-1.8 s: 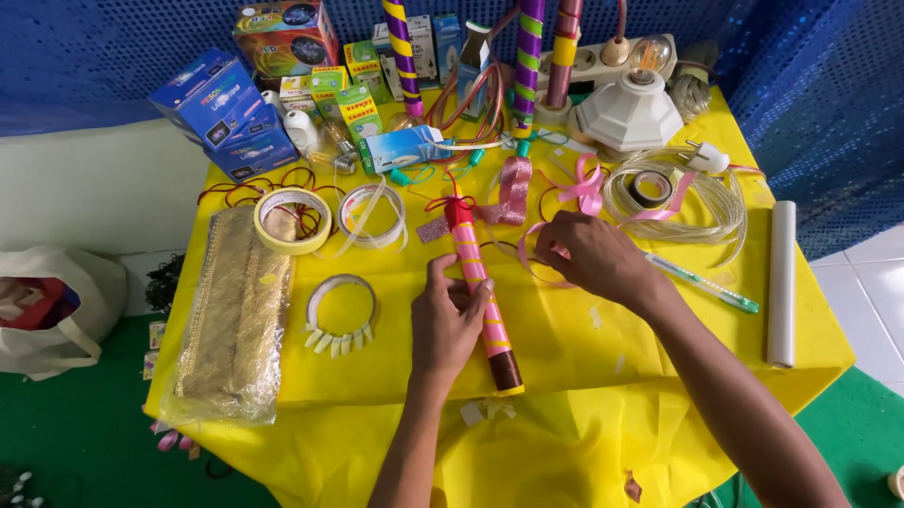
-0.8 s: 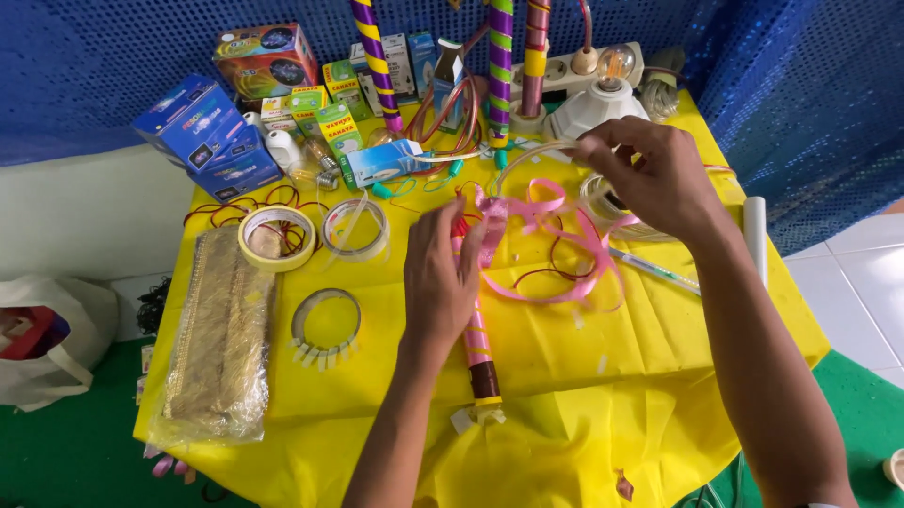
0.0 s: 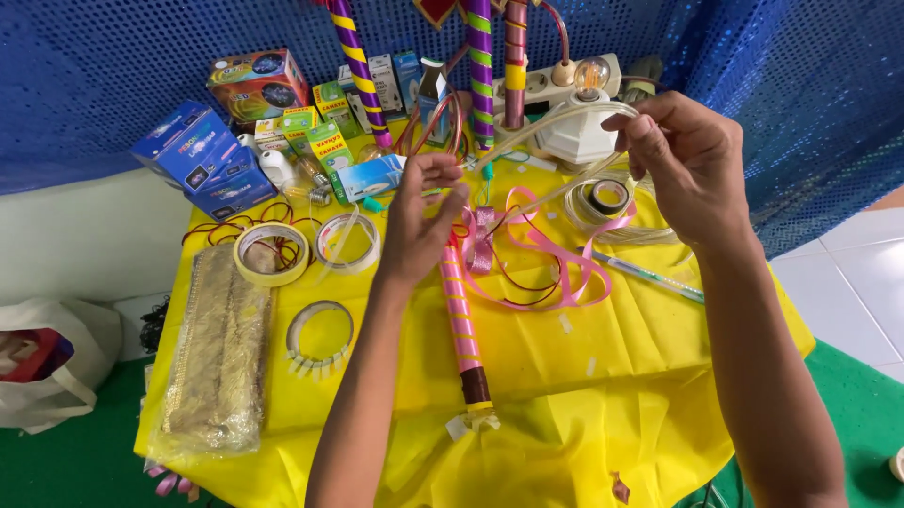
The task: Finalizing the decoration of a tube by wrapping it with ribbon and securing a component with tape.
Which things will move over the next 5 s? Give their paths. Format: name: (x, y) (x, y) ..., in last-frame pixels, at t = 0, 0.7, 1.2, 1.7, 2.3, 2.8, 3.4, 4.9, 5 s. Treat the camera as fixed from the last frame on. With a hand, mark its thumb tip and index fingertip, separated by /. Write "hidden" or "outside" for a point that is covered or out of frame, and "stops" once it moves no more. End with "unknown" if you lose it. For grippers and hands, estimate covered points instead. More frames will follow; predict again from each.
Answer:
short clear cable: (572, 113) (672, 84) (538, 217) (524, 285) (525, 296) (479, 237) (518, 278) (503, 253) (503, 252)
green and clear craft knife: (647, 277) (647, 277) (647, 277) (647, 277) (647, 277) (644, 274) (679, 263) (590, 250) (589, 250)
left hand: (464, 185)/(454, 164) (467, 167)/(470, 152) (517, 264)/(526, 229) (496, 332)/(498, 321) (497, 331)/(499, 324) (430, 302)/(441, 293) (461, 317)/(468, 316) (470, 293)/(474, 297) (471, 293)/(471, 298)
right hand: (634, 120)/(617, 129) (717, 162)/(693, 159) (488, 338)/(495, 341) (548, 280)/(550, 255) (560, 262)/(564, 261) (648, 281)/(649, 265) (680, 286)/(686, 256) (597, 271)/(574, 283) (597, 272)/(578, 286)

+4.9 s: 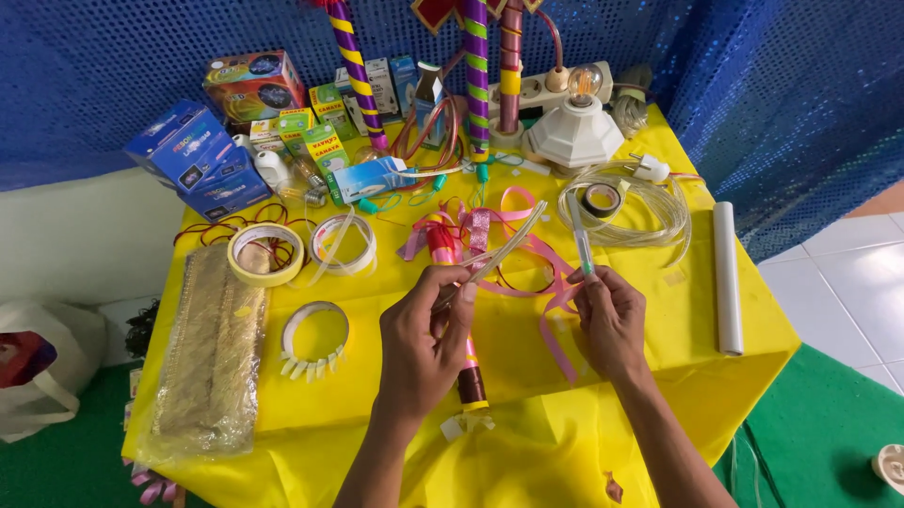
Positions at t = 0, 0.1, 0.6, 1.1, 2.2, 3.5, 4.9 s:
short clear cable: (501, 251) (501, 250) (517, 231) (525, 244) (516, 250) (548, 263) (516, 254)
green and clear craft knife: (583, 251) (583, 251) (541, 236) (543, 234) (537, 242) (646, 252) (541, 285)
left hand: (469, 290)/(472, 295) (469, 291)/(470, 295) (542, 251)/(537, 250) (548, 263)/(546, 271) (549, 267)/(542, 277) (526, 280)/(543, 273) (491, 274)/(495, 272)
right hand: (590, 272)/(568, 284) (591, 273)/(572, 286) (558, 277)/(536, 284) (552, 278)/(533, 300) (543, 286)/(531, 304) (590, 270)/(586, 245) (571, 314)/(551, 274)

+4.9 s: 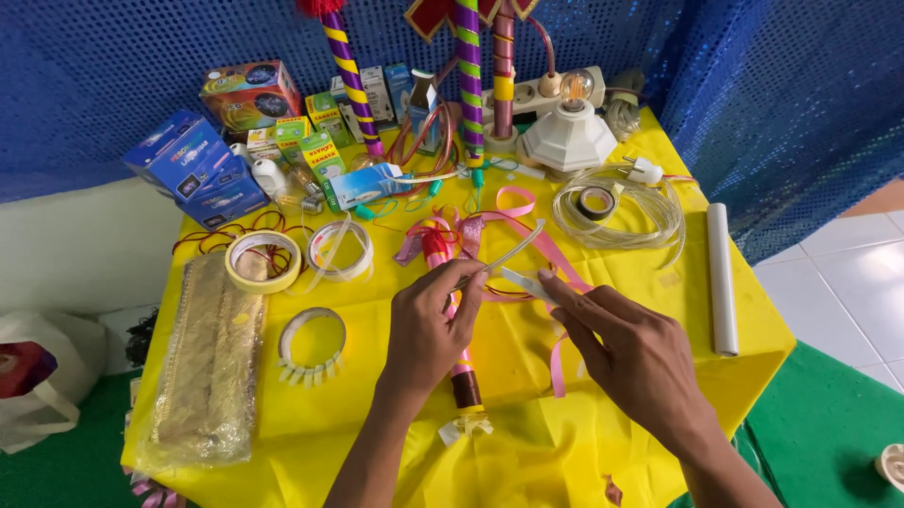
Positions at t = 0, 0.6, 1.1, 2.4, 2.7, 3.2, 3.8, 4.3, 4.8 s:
short clear cable: (506, 257) (504, 263) (500, 272) (477, 271) (476, 271) (476, 269) (490, 274) (483, 276) (478, 277)
green and clear craft knife: (531, 286) (524, 287) (523, 293) (523, 294) (521, 294) (519, 294) (516, 293) stops
left hand: (482, 276)/(486, 275) (473, 282)/(487, 273) (463, 284)/(485, 278) (461, 285)/(484, 274) (458, 286)/(484, 276) (473, 293)/(487, 276) (483, 288)/(486, 272) (486, 294)/(485, 276) (489, 299)/(484, 279)
right hand: (561, 315)/(541, 276) (562, 312)/(535, 275) (542, 312)/(526, 253) (537, 305)/(514, 255) (532, 304)/(512, 259) (533, 310)/(514, 265) (526, 307)/(512, 270) (523, 310)/(515, 269) (515, 310)/(511, 265)

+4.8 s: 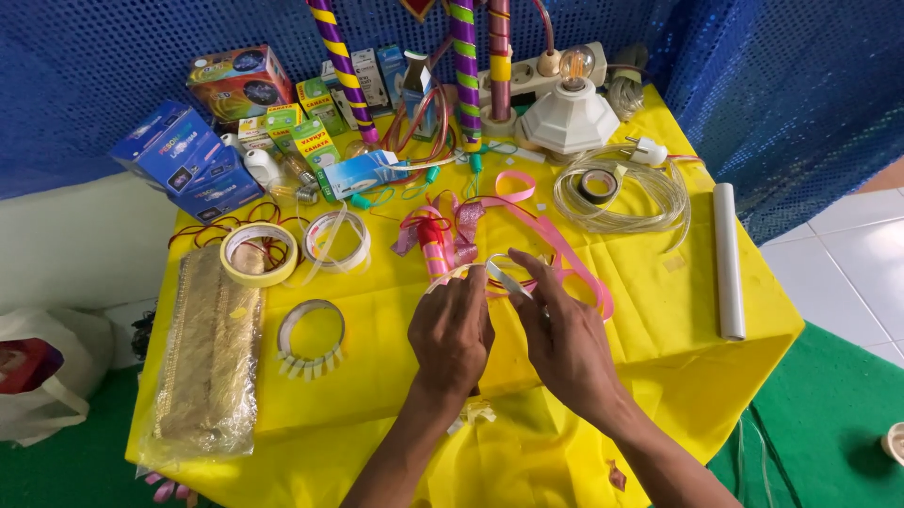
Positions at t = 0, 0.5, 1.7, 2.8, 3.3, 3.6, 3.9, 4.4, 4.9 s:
short clear cable: (477, 265) (474, 265) (502, 260) (504, 257) (504, 257) (505, 259) (494, 263) (483, 259) (482, 258)
left hand: (489, 288)/(484, 267) (486, 289)/(484, 270) (480, 279)/(485, 283) (482, 282)/(490, 287) (482, 285)/(490, 286) (484, 282)/(489, 282) stops
right hand: (517, 299)/(511, 253) (515, 303)/(516, 250) (535, 279)/(553, 294) (554, 279)/(511, 277) (545, 279)/(509, 286) (533, 272)/(526, 289) (533, 271)/(556, 289) (537, 275)/(530, 277) (527, 278)/(517, 265)

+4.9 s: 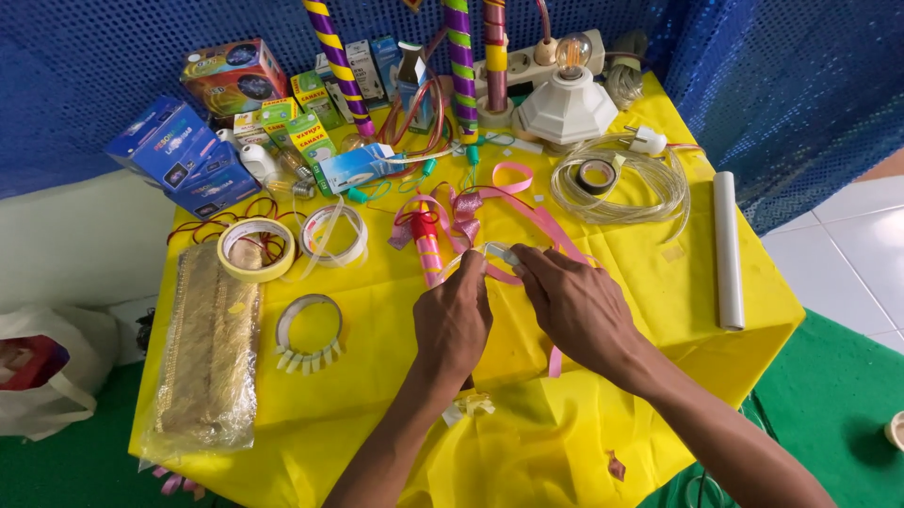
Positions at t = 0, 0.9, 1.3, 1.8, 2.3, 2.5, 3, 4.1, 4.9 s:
short clear cable: (477, 250) (479, 236) (474, 240) (471, 223) (458, 219) stops
green and clear craft knife: (504, 257) (494, 254) (492, 251) (486, 246) (471, 242) (470, 241) (472, 238) (472, 227) (473, 218)
left hand: (483, 276)/(486, 269) (476, 272)/(480, 264) (471, 269)/(479, 268) (463, 248)/(475, 245) (453, 246)/(464, 241) (446, 244)/(461, 243) (446, 248)/(464, 251) (444, 255)/(460, 263) (444, 259)/(458, 269)
right hand: (521, 269)/(512, 256) (504, 267)/(498, 253) (506, 264)/(501, 242) (504, 266)/(504, 228) (499, 270)/(494, 239) (491, 264)/(490, 233) (493, 258)/(489, 232) (507, 256)/(487, 229) (496, 235)/(488, 223)

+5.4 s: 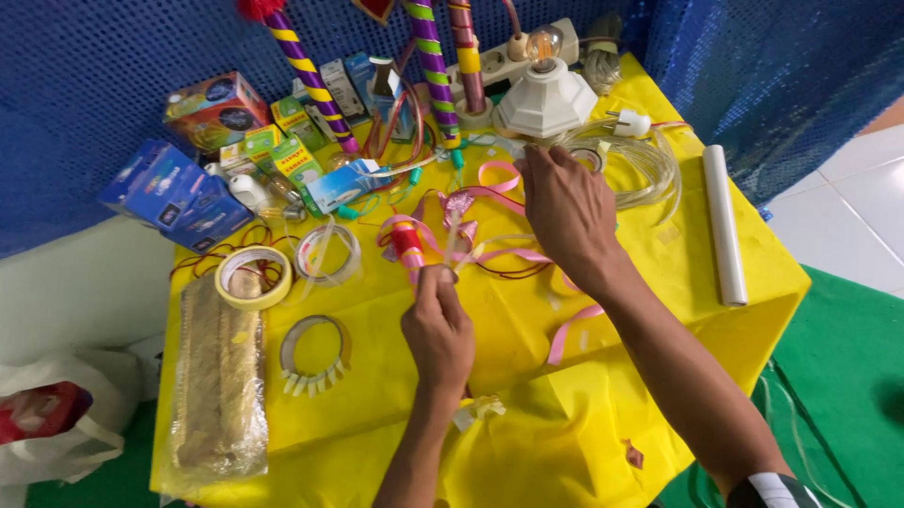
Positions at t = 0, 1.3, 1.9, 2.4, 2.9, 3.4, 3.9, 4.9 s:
short clear cable: (452, 243) (383, 211) (406, 245) (413, 225) (422, 233) (416, 220) (421, 228) (457, 248)
green and clear craft knife: (514, 150) hidden (593, 262) (593, 262) (593, 262) (593, 262) (593, 262) hidden
left hand: (438, 275)/(452, 278) (394, 228)/(387, 206) (405, 216)/(401, 208) (413, 220)/(398, 196) (430, 231)/(412, 207) (430, 229)/(409, 217) (442, 235)/(419, 218) (441, 267)/(441, 263)
right hand: (524, 164)/(528, 159) (504, 198)/(496, 183) (415, 207)/(408, 197) (423, 215)/(415, 203) (430, 221)/(422, 212) (428, 230)/(421, 226) (432, 234)/(431, 226) (472, 240)/(467, 229)

